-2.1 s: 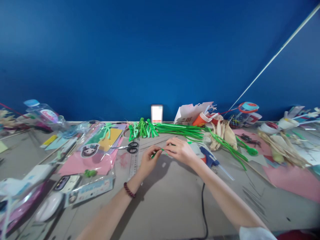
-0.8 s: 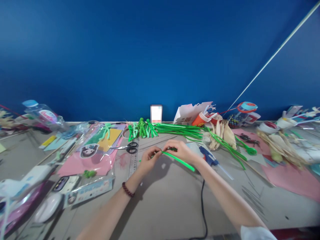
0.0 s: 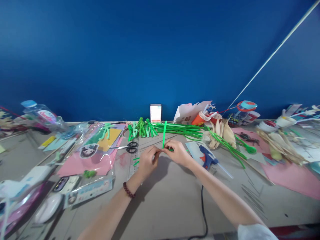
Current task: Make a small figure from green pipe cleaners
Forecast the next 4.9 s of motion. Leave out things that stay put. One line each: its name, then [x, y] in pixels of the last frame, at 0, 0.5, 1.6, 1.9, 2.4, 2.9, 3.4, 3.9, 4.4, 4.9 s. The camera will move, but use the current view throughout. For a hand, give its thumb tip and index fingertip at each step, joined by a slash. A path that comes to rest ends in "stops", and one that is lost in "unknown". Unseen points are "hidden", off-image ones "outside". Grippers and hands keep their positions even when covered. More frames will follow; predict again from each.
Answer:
left hand: [160, 152]/[161, 155] [159, 151]/[162, 149] [164, 156]/[161, 156] [164, 154]/[159, 156] [159, 154]/[159, 157] [158, 146]/[156, 141] [163, 152]/[163, 148] [163, 150]/[163, 153] [161, 149]/[162, 149] [159, 147]/[159, 149]
right hand: [162, 149]/[165, 152] [163, 146]/[168, 151] [164, 151]/[163, 152] [163, 151]/[165, 153] [162, 150]/[166, 154] [165, 145]/[162, 144] [165, 148]/[162, 149] [164, 146]/[162, 146] [161, 148]/[160, 149] [159, 149]/[163, 150]

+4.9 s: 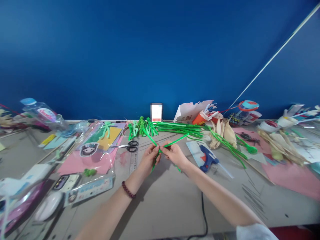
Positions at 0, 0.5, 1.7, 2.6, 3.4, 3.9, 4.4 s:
left hand: [160, 146]/[159, 148] [160, 147]/[157, 152] [160, 147]/[158, 155] [161, 147]/[157, 162] [157, 145]/[157, 149] [164, 148]/[163, 151] [165, 146]/[166, 149]
right hand: [160, 148]/[163, 149] [161, 148]/[164, 150] [160, 153]/[162, 150] [162, 147]/[169, 155] [165, 147]/[163, 147] [166, 148]/[163, 147] [169, 147]/[166, 147]

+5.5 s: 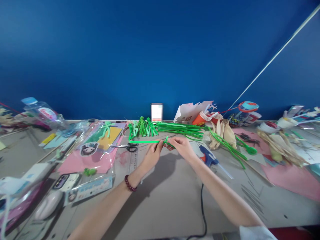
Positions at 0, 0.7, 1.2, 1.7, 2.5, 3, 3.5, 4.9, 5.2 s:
left hand: [164, 141]/[163, 150] [163, 140]/[163, 151] [163, 140]/[159, 151] [161, 147]/[167, 142] [163, 146]/[165, 144] [164, 144]/[162, 150] [162, 143]/[163, 146] [167, 145]/[165, 151] [166, 144]/[163, 144]

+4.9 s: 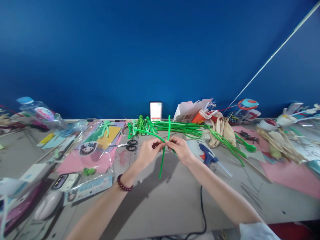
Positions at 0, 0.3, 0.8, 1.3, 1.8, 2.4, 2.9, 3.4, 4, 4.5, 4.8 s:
left hand: [166, 144]/[164, 149] [165, 142]/[162, 143] [164, 142]/[161, 145] [164, 143]/[161, 148] [161, 139]/[159, 145] [163, 140]/[161, 145] [163, 141]/[163, 140] [164, 143]/[164, 145] [165, 144]/[165, 148] [164, 143]/[162, 145] [161, 139]/[163, 143]
right hand: [165, 142]/[167, 145] [165, 141]/[167, 144] [162, 145]/[163, 147] [161, 150]/[163, 154] [163, 145]/[164, 152] [164, 144]/[166, 151] [166, 139]/[166, 146] [164, 143]/[165, 143] [165, 141]/[166, 142] stops

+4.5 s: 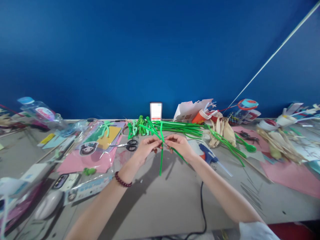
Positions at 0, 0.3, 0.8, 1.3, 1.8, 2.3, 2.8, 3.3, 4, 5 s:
left hand: [164, 143]/[162, 145] [161, 140]/[163, 143] [164, 143]/[163, 145] [161, 139]/[162, 142] [158, 137]/[156, 146] [163, 143]/[164, 139] stops

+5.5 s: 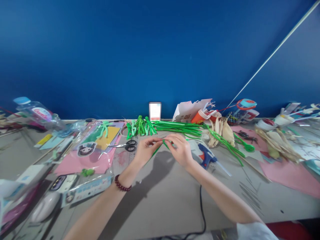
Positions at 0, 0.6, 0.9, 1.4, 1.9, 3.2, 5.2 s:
green pipe cleaner figure: [163, 142] [164, 143] [164, 142] [161, 141] [159, 140] [163, 139] [158, 138]
left hand: [163, 142]/[163, 142] [163, 144]/[164, 144] [164, 142]/[164, 141] [162, 141]/[160, 139] [159, 139]/[157, 137] [162, 144]/[164, 139] [158, 139]/[156, 137]

